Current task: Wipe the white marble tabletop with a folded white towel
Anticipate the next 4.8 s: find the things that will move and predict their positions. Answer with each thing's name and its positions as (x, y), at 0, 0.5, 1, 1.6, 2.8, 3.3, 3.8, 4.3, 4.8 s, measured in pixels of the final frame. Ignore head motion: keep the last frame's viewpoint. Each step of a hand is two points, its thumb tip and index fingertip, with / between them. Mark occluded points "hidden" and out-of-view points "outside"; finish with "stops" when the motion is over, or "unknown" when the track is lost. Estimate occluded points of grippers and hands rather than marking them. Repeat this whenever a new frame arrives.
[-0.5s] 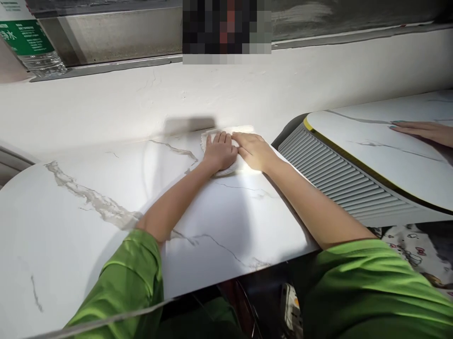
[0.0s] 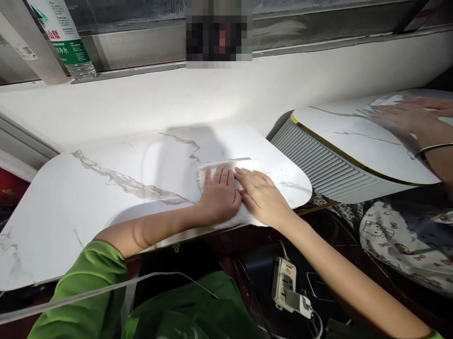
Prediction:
folded white towel: (234, 193) (224, 180) (206, 141) (204, 145) (178, 151) (179, 145) (175, 195) (164, 193) (156, 147)
left hand: (238, 189)/(231, 171) (228, 174)/(222, 159) (206, 134)/(203, 127) (203, 140)/(201, 131) (176, 146)/(176, 138) (175, 141)/(175, 133) (172, 193)/(174, 176) (161, 189)/(161, 173) (151, 144)/(154, 137)
right hand: (241, 189)/(232, 175) (233, 174)/(222, 163) (210, 136)/(202, 130) (208, 141)/(200, 134) (182, 146)/(175, 140) (181, 141)/(176, 135) (176, 194)/(172, 179) (166, 189)/(161, 177) (157, 143)/(153, 140)

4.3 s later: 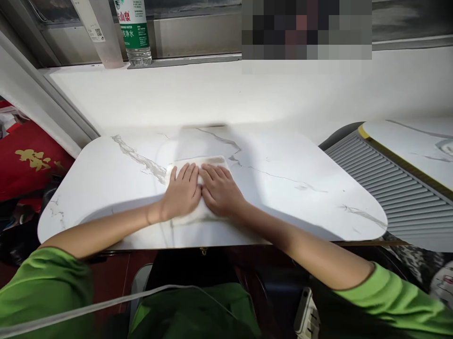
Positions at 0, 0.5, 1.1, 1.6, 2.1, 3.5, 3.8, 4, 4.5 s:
folded white towel: (199, 189) (192, 140) (188, 161) (173, 222) (161, 156) (137, 161) (131, 146) (117, 148) (93, 196)
left hand: (198, 184)/(198, 168) (188, 136)/(191, 129) (185, 158)/(185, 146) (168, 219)/(170, 196) (158, 154)/(161, 144) (133, 161)/(138, 149) (127, 143)/(133, 135) (113, 144)/(118, 136) (90, 191)/(99, 175)
right hand: (203, 185)/(197, 171) (194, 136)/(190, 132) (189, 159)/(187, 147) (172, 222)/(167, 199) (163, 154)/(159, 149) (136, 160)/(134, 153) (129, 142)/(129, 137) (114, 144)/(116, 137) (90, 195)/(95, 175)

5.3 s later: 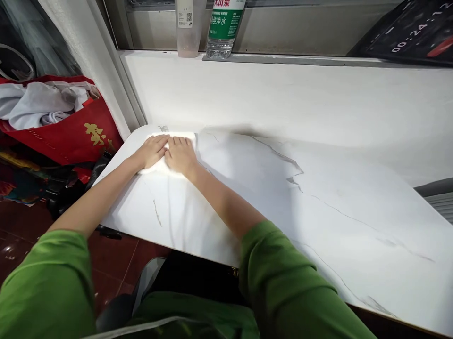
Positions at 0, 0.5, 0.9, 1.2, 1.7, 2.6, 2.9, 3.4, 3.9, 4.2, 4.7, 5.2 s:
folded white towel: (168, 153) (188, 145) (189, 185) (199, 216) (227, 160) (274, 238) (267, 186) (264, 153) (288, 225) (309, 240) (297, 163) (298, 168)
left hand: (165, 149)/(172, 140) (185, 142)/(189, 132) (190, 184)/(193, 166) (199, 213)/(203, 190) (228, 156)/(229, 144) (282, 237)/(290, 209) (269, 180)/(271, 164) (267, 149)/(267, 137) (295, 220)/(291, 195) (319, 240)/(316, 210) (303, 156)/(299, 144) (306, 163)/(303, 149)
right hand: (168, 151)/(170, 141) (190, 142)/(188, 136) (192, 184)/(189, 171) (202, 215)/(197, 195) (234, 158)/(228, 148) (286, 234)/(273, 201) (276, 178)/(266, 161) (273, 147)/(266, 137) (303, 220)/(289, 194) (326, 238)/(311, 206) (305, 157)/(294, 144) (310, 164)/(299, 149)

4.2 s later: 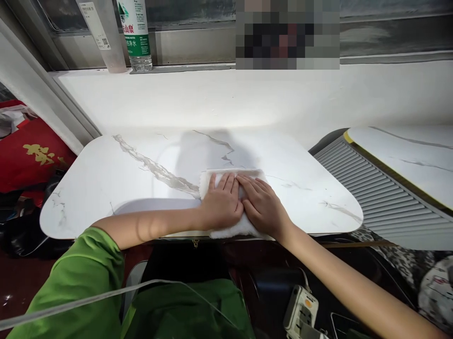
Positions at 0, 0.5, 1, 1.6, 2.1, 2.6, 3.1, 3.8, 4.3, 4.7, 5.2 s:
folded white towel: (236, 202) (228, 148) (228, 152) (288, 201) (281, 161) (263, 143) (252, 178) (236, 159) (228, 150) (214, 192) (173, 162)
left hand: (240, 199)/(237, 179) (228, 142)/(226, 133) (230, 146)/(229, 136) (297, 199)/(286, 178) (286, 156)/(280, 144) (269, 136)/(266, 128) (257, 173)/(256, 159) (239, 153)/(238, 143) (230, 145)/(229, 136) (215, 188)/(217, 172) (170, 158)/(173, 149)
right hand: (244, 197)/(233, 177) (231, 142)/(223, 134) (233, 146)/(226, 137) (299, 196)/(284, 175) (288, 154)/(277, 143) (271, 137)/(263, 129) (261, 172)/(255, 158) (242, 151)/(235, 143) (233, 144)/(228, 137) (219, 187)/(217, 172) (176, 156)/(172, 152)

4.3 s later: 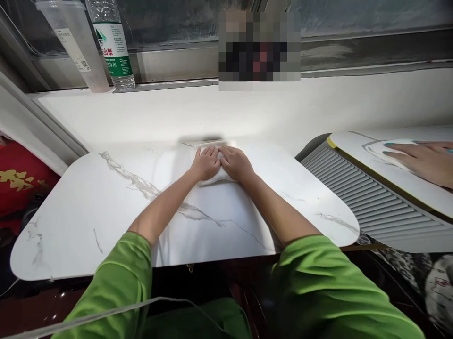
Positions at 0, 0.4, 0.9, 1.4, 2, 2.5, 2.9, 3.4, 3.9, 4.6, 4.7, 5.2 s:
folded white towel: (218, 163) (206, 210) (163, 179) (157, 157) (150, 195) (83, 220) (100, 176) (113, 180) (134, 222) (144, 164) (144, 165) (160, 241)
left hand: (219, 159)/(218, 149) (206, 206)/(208, 188) (159, 175)/(163, 165) (155, 152)/(158, 146) (147, 194)/(152, 180) (77, 218)/(86, 201) (94, 174)/(99, 165) (108, 180)/(113, 170) (133, 222)/(136, 205) (141, 159)/(144, 153) (141, 160)/(144, 154) (162, 231)/(160, 207)
right hand: (223, 157)/(217, 149) (211, 205)/(207, 188) (166, 173)/(162, 168) (159, 151)/(156, 150) (151, 193)/(150, 179) (79, 217)/(83, 199) (99, 172)/(100, 169) (112, 177)/(112, 173) (137, 217)/(130, 210) (146, 157)/(141, 154) (147, 159)/(141, 156) (165, 230)/(156, 210)

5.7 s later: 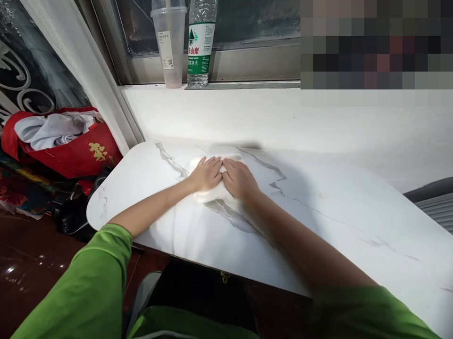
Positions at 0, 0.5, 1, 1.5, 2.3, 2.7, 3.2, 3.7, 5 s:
folded white towel: (221, 179) (225, 165) (239, 228) (253, 195) (263, 202) (289, 229) (279, 167) (290, 203) (330, 172)
left hand: (219, 173)/(223, 163) (224, 159)/(228, 152) (245, 220)/(245, 200) (254, 185)/(255, 172) (270, 194)/(269, 179) (302, 222)/(300, 201) (282, 157)/(286, 151) (300, 193)/(297, 180) (343, 164)/(343, 156)
right hand: (226, 171)/(220, 163) (231, 159)/(225, 153) (249, 221)/(241, 201) (260, 185)/(250, 175) (275, 196)/(267, 181) (309, 222)/(296, 201) (287, 159)/(279, 153) (307, 197)/(294, 183) (348, 165)/(333, 158)

